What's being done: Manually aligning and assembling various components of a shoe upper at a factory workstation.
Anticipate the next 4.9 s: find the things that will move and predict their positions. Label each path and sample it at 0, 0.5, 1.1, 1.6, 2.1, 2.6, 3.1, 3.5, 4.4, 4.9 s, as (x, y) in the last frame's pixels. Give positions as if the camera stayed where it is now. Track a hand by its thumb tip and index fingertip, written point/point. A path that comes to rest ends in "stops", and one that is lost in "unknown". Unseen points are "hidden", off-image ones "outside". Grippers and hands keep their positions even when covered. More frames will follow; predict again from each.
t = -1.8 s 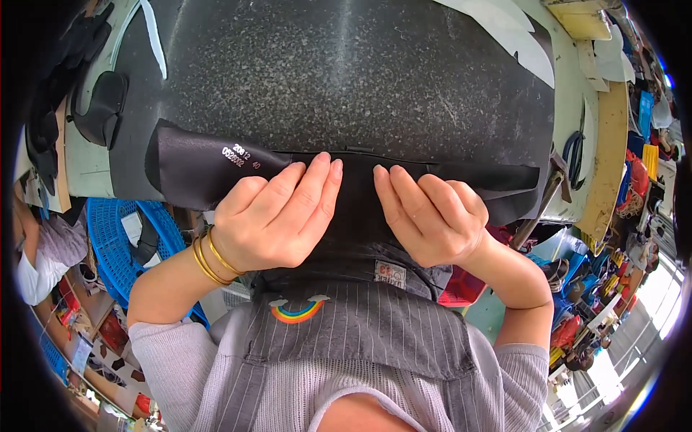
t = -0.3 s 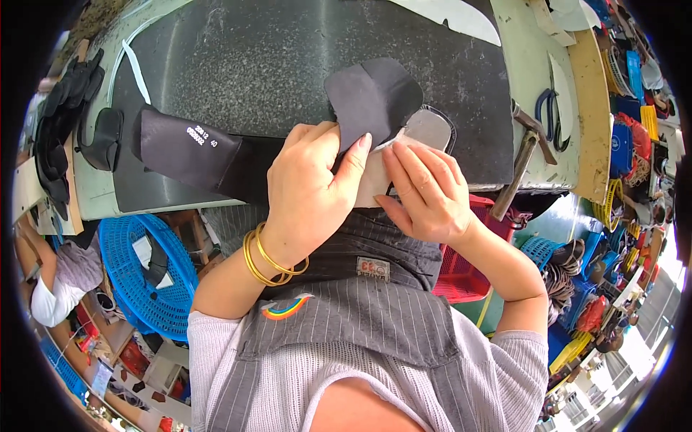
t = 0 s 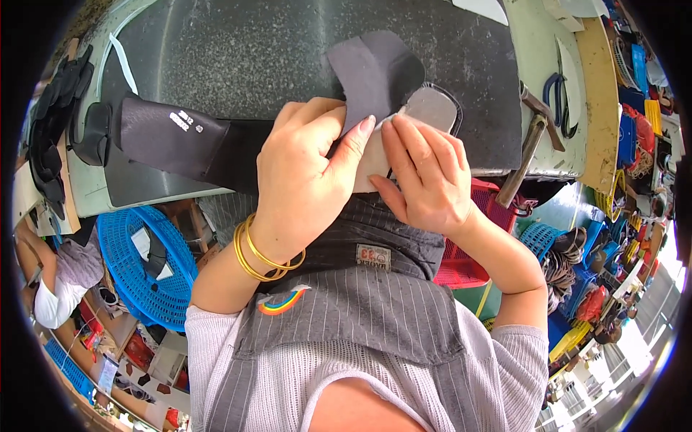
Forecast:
black shoe upper: (265, 157) (267, 158) (272, 158) (275, 155) (281, 154) (304, 159) (310, 159) (313, 159) (298, 152) (302, 141)
left hand: (368, 125)/(356, 125) (368, 129)/(352, 137) (371, 131)/(355, 131) (372, 135)/(358, 133) (374, 162)/(381, 135) (378, 179)/(396, 147) (382, 182)/(399, 146) (383, 180)/(408, 133) (311, 198)/(329, 169) (302, 195)/(318, 166)
right hand: (379, 178)/(391, 129) (400, 154)/(405, 126) (403, 124)/(409, 118) (420, 136)/(414, 118) (414, 160)/(405, 117) (428, 124)/(429, 115) (410, 113)/(421, 107) (429, 115)/(439, 103) (361, 215)/(351, 152) (363, 183)/(347, 164)

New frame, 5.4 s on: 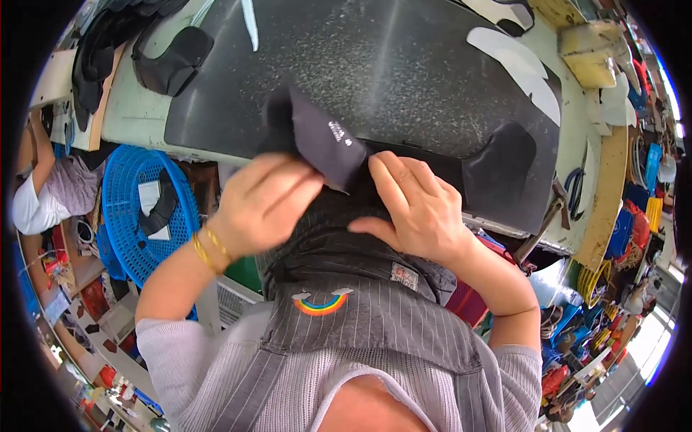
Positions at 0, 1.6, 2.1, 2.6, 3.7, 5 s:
left hand: (309, 202)/(326, 182) (322, 111)/(307, 104) (323, 116)/(322, 103) (310, 100)/(304, 64) (380, 207)/(408, 187) unknown
right hand: (357, 217)/(374, 163) (325, 188)/(329, 126) (322, 189)/(326, 128) (327, 197)/(320, 130) (447, 213)/(444, 175) (470, 125)/(454, 129)

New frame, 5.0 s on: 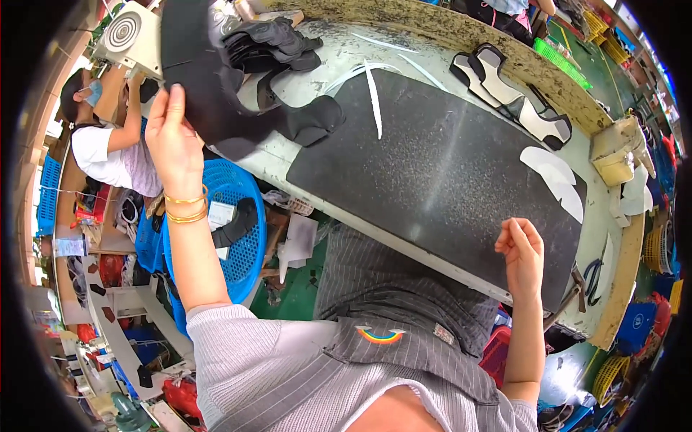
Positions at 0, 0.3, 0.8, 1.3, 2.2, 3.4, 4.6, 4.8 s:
black shoe upper: (200, 76) (246, 97) (269, 108) stops
black shoe upper with beige lining: (517, 102) (517, 102) (510, 107) (519, 106) (498, 231) (471, 242) (480, 244) (483, 237)
white notched heel stiffener: (564, 192) (564, 192) (564, 192) (564, 192) (558, 187) (484, 214) (482, 235) (487, 225)
left hand: (174, 91)/(181, 83) (252, 123)/(250, 126) (514, 113)/(518, 89) (506, 112)/(525, 89) (482, 248)/(503, 205) (458, 248)/(460, 207) (464, 252)/(494, 214) (468, 246)/(492, 209)
right hand: (516, 221)/(506, 224) (524, 202)/(523, 201) (535, 131)/(544, 113) (536, 124)/(542, 111) (561, 195)/(572, 173) (507, 229)/(512, 206) (488, 255)/(498, 225) (488, 250)/(502, 219)

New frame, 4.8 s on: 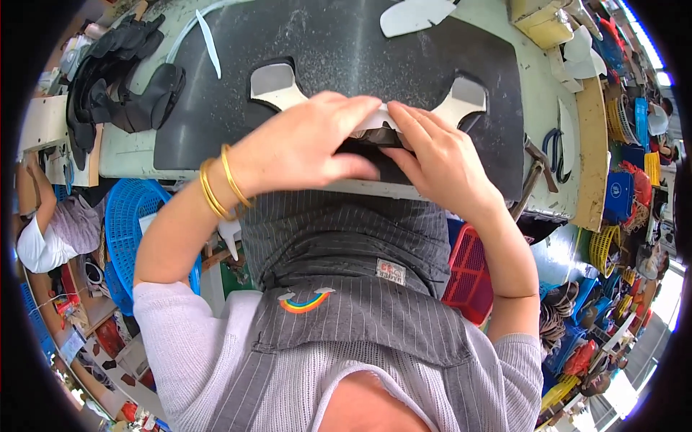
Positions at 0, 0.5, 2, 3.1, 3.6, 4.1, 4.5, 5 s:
black shoe upper with beige lining: (373, 138) (370, 138) (373, 179) (356, 168) (351, 169) (358, 170) stops
white notched heel stiffener: (376, 121) (370, 121) (399, 191) (357, 190) (358, 196) (374, 198) (361, 192) (368, 196)
light blue foam strip: (210, 43) (210, 43) (431, 102) (365, 182) (375, 154) (373, 141) (361, 158) (382, 141)
left hand: (360, 156)/(374, 100) (339, 127)/(369, 99) (355, 219)/(361, 180) (323, 194)/(307, 156) (327, 198)/(326, 151) (366, 219)/(357, 164) (351, 217)/(343, 171) (356, 225)/(341, 155)
right hand: (391, 151)/(392, 107) (396, 137)/(393, 110) (461, 125)/(436, 93) (331, 159)/(339, 151) (376, 170)/(379, 158) (378, 152)/(387, 145) (363, 177)/(365, 153) (384, 159)/(388, 147)

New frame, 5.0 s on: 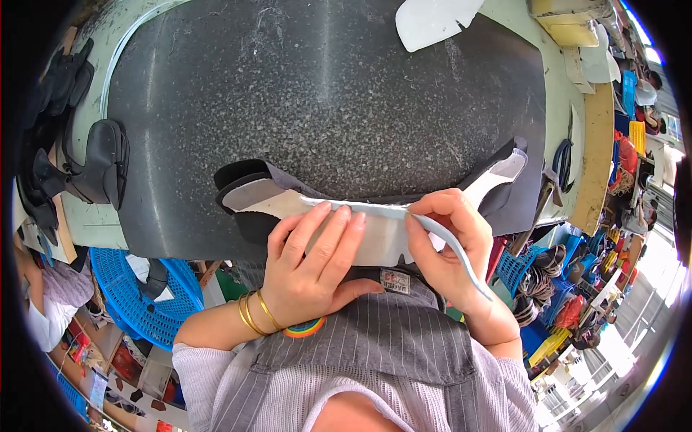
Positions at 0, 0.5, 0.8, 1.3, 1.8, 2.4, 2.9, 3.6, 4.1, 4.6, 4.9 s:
black shoe upper with beige lining: (378, 232) (381, 229) (384, 228) (387, 227) (388, 229) (407, 223) (370, 195) (377, 200) (380, 235) (374, 234) (382, 234)
white notched heel stiffener: (381, 240) (402, 236) (398, 236) (381, 233) (383, 234) (419, 222) (398, 229) (367, 226) hidden hidden hidden
light blue foam strip: (411, 214) (411, 203) (406, 201) (404, 199) (396, 200) (432, 205) (351, 196) (379, 191) hidden hidden hidden
left hand: (378, 288)/(356, 222) (405, 289)/(399, 226) (418, 284)/(412, 214) (449, 283)/(445, 208) (440, 265)/(444, 200) (401, 238)/(422, 206) (365, 247)/(382, 234) (345, 178)/(355, 163) (347, 236)/(361, 220) (345, 253)/(360, 218) (358, 262)/(375, 229)
right hand: (407, 221)/(414, 211) (433, 214)/(436, 202) (446, 211)/(453, 199) (466, 199)/(473, 189) (471, 182)/(475, 174) (498, 239)/(496, 234) (407, 199)/(393, 169) (423, 197)/(417, 174) (409, 240)/(404, 219) (408, 235)/(400, 216) (418, 248)/(408, 220)

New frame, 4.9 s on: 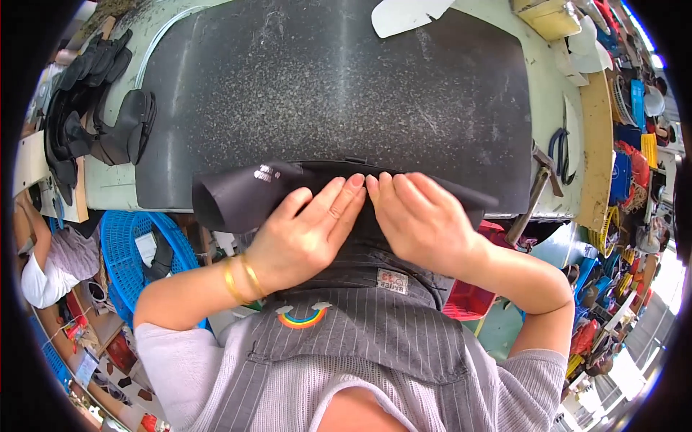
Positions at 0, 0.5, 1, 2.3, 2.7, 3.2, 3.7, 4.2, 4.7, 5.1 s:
black shoe upper with beige lining: (359, 197) (344, 179) (330, 188) (348, 196) (350, 195) (350, 199) (345, 199) (344, 197) (370, 186) (358, 177)
left hand: (336, 225)/(352, 191) (371, 235)/(375, 201) (409, 173)/(390, 176) (419, 215)/(433, 184) (420, 218)/(435, 183) (420, 219)/(435, 186) (418, 217)/(438, 175) (411, 216)/(430, 184) (355, 263)/(362, 245) (298, 205)/(298, 186)
right hand: (398, 216)/(383, 183) (410, 253)/(413, 236) (405, 225)/(422, 184) (453, 161)/(455, 154) (443, 153)/(450, 146) (444, 155)/(450, 146) (452, 153)/(458, 143) (441, 211)/(441, 169) (356, 260)/(348, 184) (330, 207)/(333, 182)

